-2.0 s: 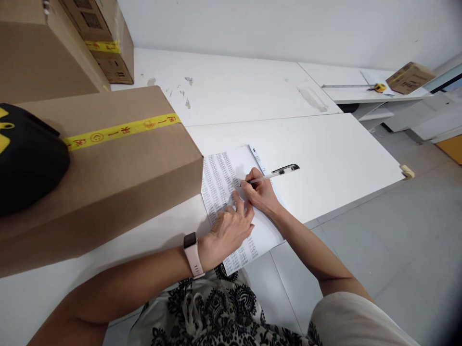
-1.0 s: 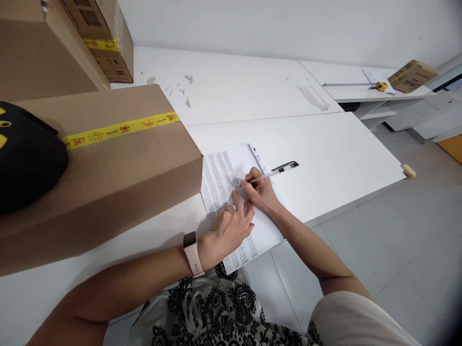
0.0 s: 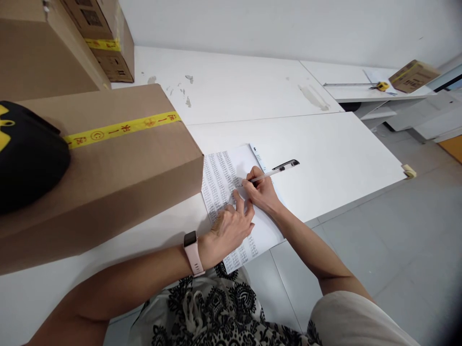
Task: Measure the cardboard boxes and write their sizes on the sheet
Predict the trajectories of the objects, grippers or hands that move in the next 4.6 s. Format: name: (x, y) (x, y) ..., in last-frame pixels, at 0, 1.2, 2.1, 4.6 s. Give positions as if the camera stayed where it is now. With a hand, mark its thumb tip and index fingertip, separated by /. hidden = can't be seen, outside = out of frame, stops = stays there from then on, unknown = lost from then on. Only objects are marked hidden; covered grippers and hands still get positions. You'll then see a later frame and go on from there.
black and clear pen: (271, 172) (271, 173) (272, 172) (255, 202)
yellow and black tape measure: (25, 154) (25, 154) (25, 154) (98, 315)
right hand: (243, 181)/(250, 185) (244, 181)/(250, 184) (245, 180)/(251, 183) (263, 269)/(224, 237)

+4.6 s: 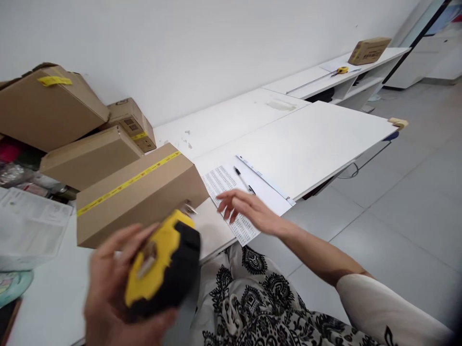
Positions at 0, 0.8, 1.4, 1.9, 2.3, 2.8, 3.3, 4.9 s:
yellow and black tape measure: (163, 266) (162, 287) (155, 280) (166, 286) (51, 292) (77, 299) (65, 276) (50, 223)
oblong cardboard box with yellow tape stripe: (141, 195) (141, 195) (141, 195) (141, 195) (141, 195) (152, 194) (128, 207) (145, 202)
left hand: (177, 282)/(146, 229) (106, 340)/(143, 250) (80, 304)/(141, 265) (86, 339)/(149, 275) outside outside/(52, 295) outside/(40, 270) (1, 222)/(26, 215)
right hand: (230, 202)/(214, 201) (197, 220)/(204, 228) (185, 247)/(188, 244) (176, 255)/(184, 252) (161, 154)/(179, 170) (201, 170)/(202, 179) (186, 173)/(194, 183) (173, 158)/(189, 168)

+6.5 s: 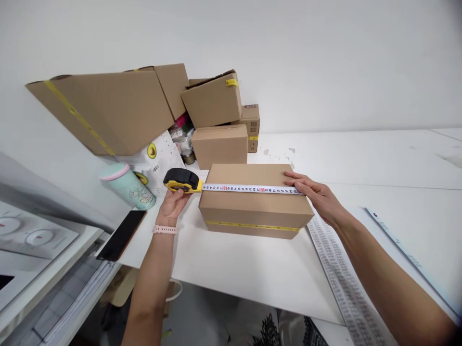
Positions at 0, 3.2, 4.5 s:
yellow and black tape measure: (183, 181) outside outside
left hand: (184, 188)/(180, 179) outside outside
right hand: (294, 182)/(284, 185) (281, 160)/(289, 168) (257, 181)/(268, 180)

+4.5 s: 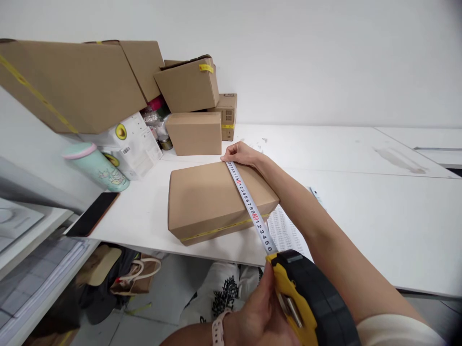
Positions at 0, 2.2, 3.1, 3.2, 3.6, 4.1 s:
yellow and black tape measure: (309, 300) (188, 303) (257, 315) (257, 315) (279, 315) (281, 317)
oblong cardboard box with yellow tape stripe: (220, 201) (221, 190) (220, 194) stops
left hand: (271, 257)/(327, 291) (206, 247)/(221, 261) (253, 252)/(279, 273) (253, 253)/(279, 273) (262, 252)/(292, 271) (268, 254)/(294, 273)
right hand: (218, 161)/(229, 161) (260, 155)/(257, 145) (230, 153)/(231, 158) stops

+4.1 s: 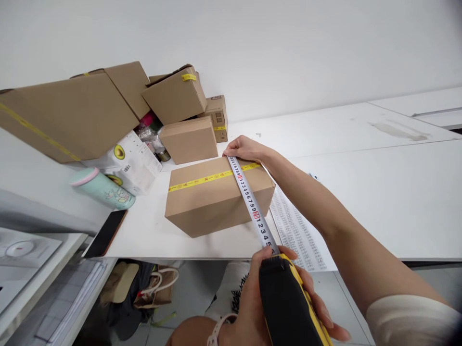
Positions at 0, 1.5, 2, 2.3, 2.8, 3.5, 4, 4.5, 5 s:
black and clear pen: hidden (315, 188) (315, 206) (313, 206) (341, 194) (334, 196) (334, 197) stops
yellow and black tape measure: (290, 303) (155, 233) (185, 196) (201, 182) stops
oblong cardboard box with yellow tape stripe: (219, 196) (221, 197) (222, 185) stops
left hand: (269, 245)/(296, 258) (161, 205)/(172, 205) (198, 169)/(195, 173) (216, 161)/(211, 168) (212, 155)/(207, 160) (309, 236)/(307, 219) (312, 238)/(304, 217) stops
right hand: (223, 154)/(225, 160) (266, 178)/(268, 166) (304, 180)/(309, 185) (309, 198)/(306, 195) (326, 180)/(323, 188) (303, 194)/(310, 197) (303, 198)/(313, 202) stops

